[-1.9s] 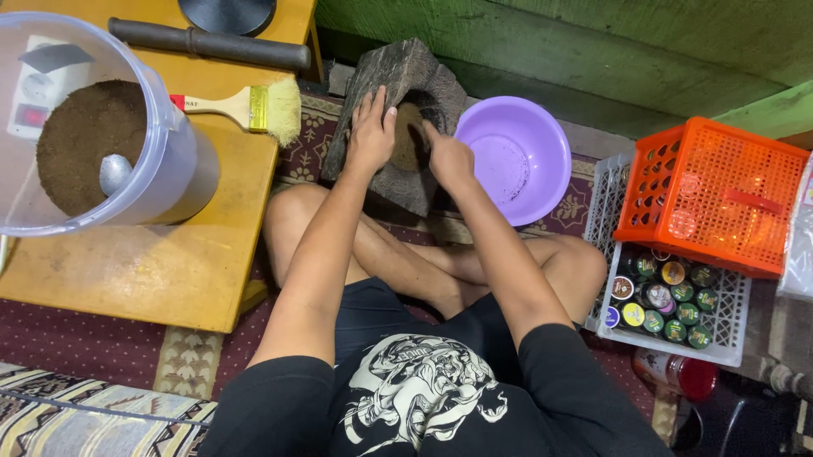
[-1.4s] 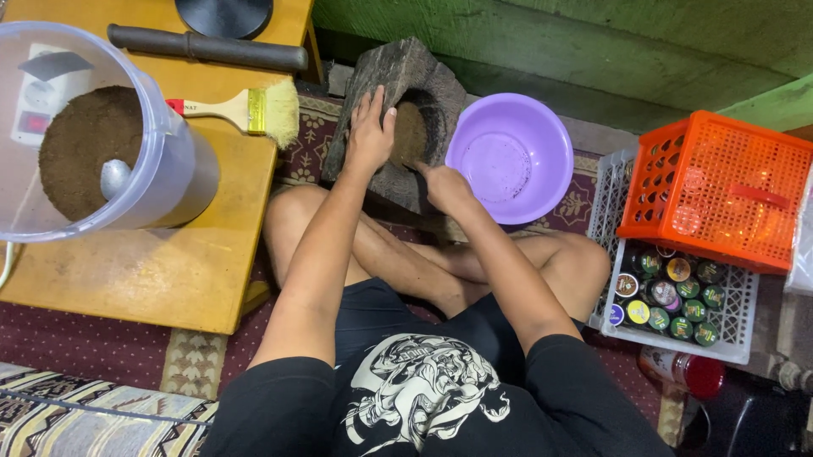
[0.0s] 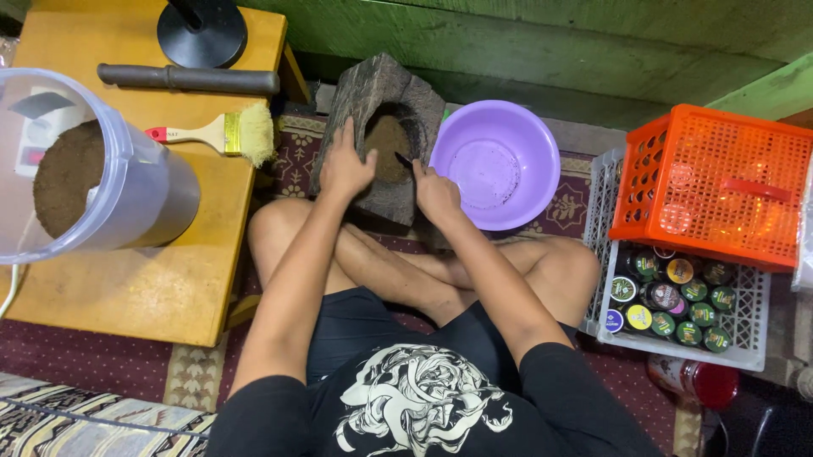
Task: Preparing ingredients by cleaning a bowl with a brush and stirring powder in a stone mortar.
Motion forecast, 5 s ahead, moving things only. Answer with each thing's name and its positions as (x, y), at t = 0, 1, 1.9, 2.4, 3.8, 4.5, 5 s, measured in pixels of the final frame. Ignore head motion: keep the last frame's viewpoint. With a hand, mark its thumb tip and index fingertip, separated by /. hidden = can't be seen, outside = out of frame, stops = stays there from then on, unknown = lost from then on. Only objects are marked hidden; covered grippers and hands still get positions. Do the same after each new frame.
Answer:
small dark metal spoon: (406, 163) (394, 172) (405, 168) (417, 149) (413, 137) (389, 184) (382, 149)
left hand: (374, 153)/(348, 120) (361, 147)/(360, 111) (356, 138)/(348, 133) stops
right hand: (425, 181)/(417, 161) (412, 203)/(405, 173) (424, 189)/(415, 162) (432, 174)/(426, 146) (430, 167)/(415, 141) (418, 200)/(392, 181) (399, 184)/(391, 151)

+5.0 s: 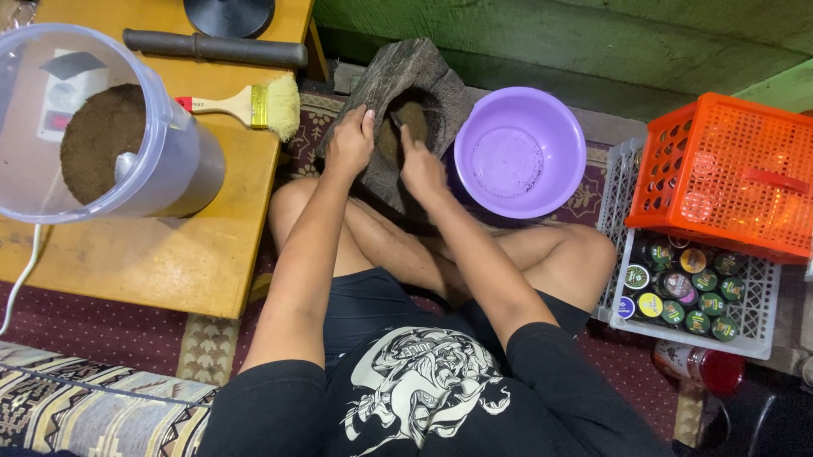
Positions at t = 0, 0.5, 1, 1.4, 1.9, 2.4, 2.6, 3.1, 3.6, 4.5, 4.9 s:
small dark metal spoon: (399, 124) (424, 112) (401, 163) (415, 115) (415, 139) (397, 155) (405, 153) (406, 146) (431, 116) (422, 132) (413, 152)
right hand: (415, 162)/(407, 127) (438, 147)/(432, 112) (424, 188)/(405, 164) (429, 148)/(422, 115) (432, 164)/(416, 132) (417, 180)/(402, 154) (428, 177)/(408, 153) (426, 177)/(412, 147) (448, 148)/(438, 118) (437, 162)/(426, 132) (431, 180)/(416, 148)

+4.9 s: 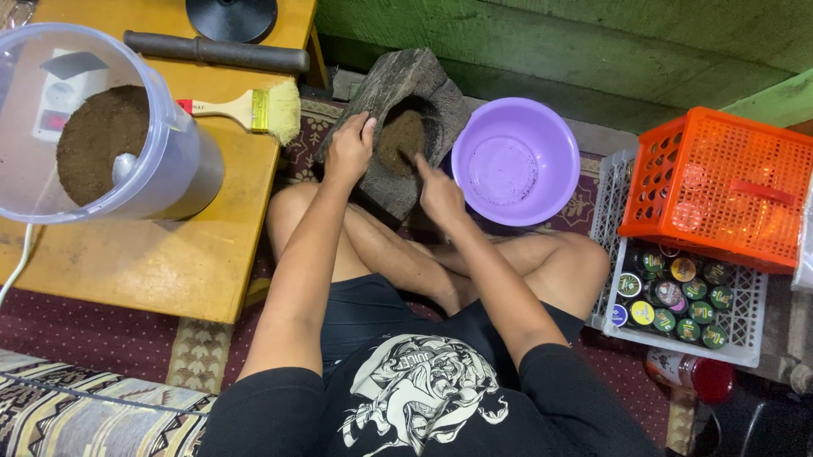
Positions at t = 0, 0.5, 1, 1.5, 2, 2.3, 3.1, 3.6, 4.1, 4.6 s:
small dark metal spoon: (412, 159) (408, 168) (427, 138) (422, 152) (411, 171) (394, 128) (406, 124) (412, 147) (392, 162) (403, 126)
right hand: (429, 186)/(415, 155) (429, 200)/(415, 169) (440, 164)/(435, 141) (436, 166)/(436, 162) (429, 176)/(431, 181) (417, 157)/(400, 132) (422, 150)/(407, 121) (435, 171)/(416, 138) (419, 188)/(399, 161) (424, 164)/(410, 129)

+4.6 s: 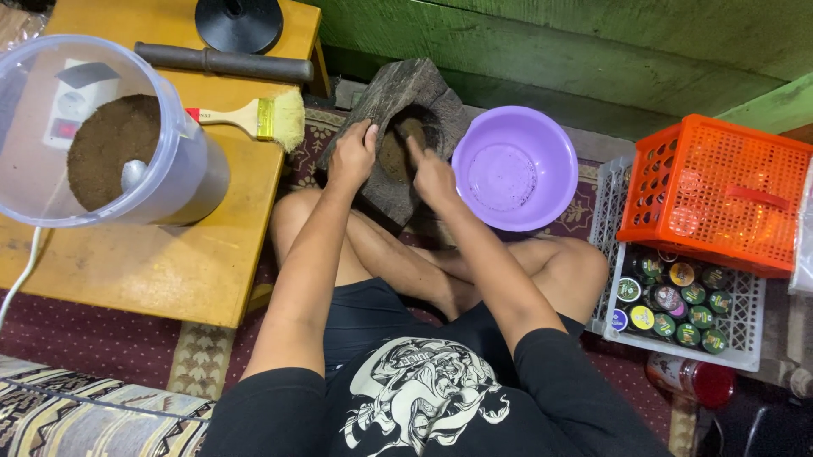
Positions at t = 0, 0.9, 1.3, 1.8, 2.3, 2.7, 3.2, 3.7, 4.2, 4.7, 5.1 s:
small dark metal spoon: (404, 135) (397, 166) (417, 129) (404, 168) (494, 173) (498, 174) stops
paintbrush with red-tipped handle: (250, 118) (250, 118) (250, 118) (250, 118) (251, 120) (262, 123) (404, 175) (409, 151) (409, 153) (260, 102) (255, 110)
left hand: (374, 127)/(369, 123) (377, 128)/(370, 122) (377, 126)/(369, 121) (375, 127)/(371, 123) (282, 125)/(258, 100) (304, 137)/(260, 115) (405, 201)/(392, 188) (407, 176)/(401, 157) (404, 176)/(401, 163) (268, 121)/(238, 98) (277, 121)/(234, 97)
right hand: (425, 171)/(412, 137) (419, 192)/(401, 165) (436, 158)/(424, 128) (430, 185)/(411, 161) (504, 203)/(502, 181) stops

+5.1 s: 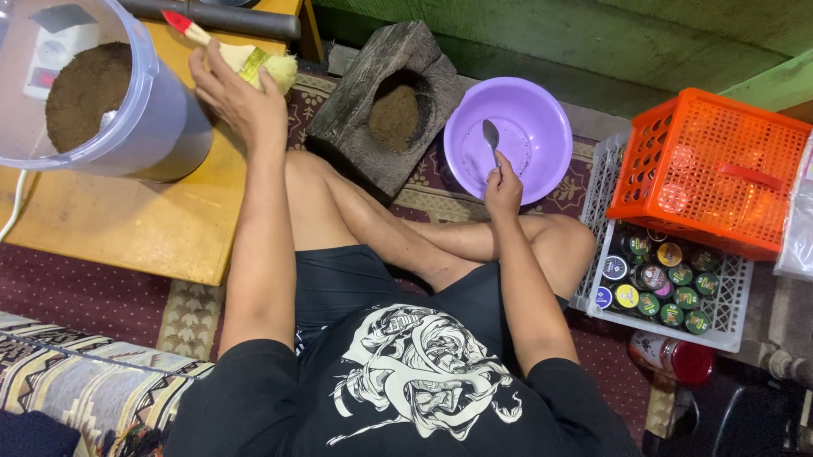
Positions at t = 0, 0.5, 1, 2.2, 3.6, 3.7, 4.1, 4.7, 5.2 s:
small dark metal spoon: (493, 140) (414, 119) (390, 130) (421, 89) (415, 104) (413, 123) (418, 115) (413, 138) (412, 142)
left hand: (261, 72)/(214, 41) (373, 93)/(360, 74) (375, 94)/(366, 75) stops
right hand: (498, 172)/(497, 152) (439, 145)/(426, 123) (416, 150)/(397, 130) (430, 110)/(433, 89) (436, 130)/(425, 101) (434, 152)/(424, 121) (439, 140)/(427, 112) (430, 160)/(421, 140) (431, 167)/(421, 141)

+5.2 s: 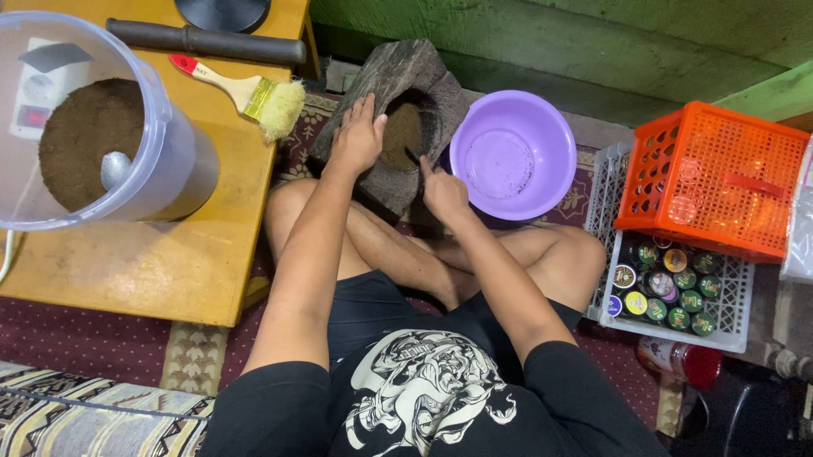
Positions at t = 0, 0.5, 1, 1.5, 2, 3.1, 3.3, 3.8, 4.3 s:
small dark metal spoon: (415, 159) (422, 139) (420, 120) (420, 143) (414, 161) (423, 126) (415, 137) (419, 120) (407, 154)
right hand: (436, 184)/(424, 158) (440, 165)/(431, 137) (439, 151)/(431, 119) (438, 172)/(429, 138) (435, 190)/(421, 160) (443, 154)/(435, 123) (432, 168)/(423, 137) (437, 151)/(429, 119) (426, 177)/(414, 149)

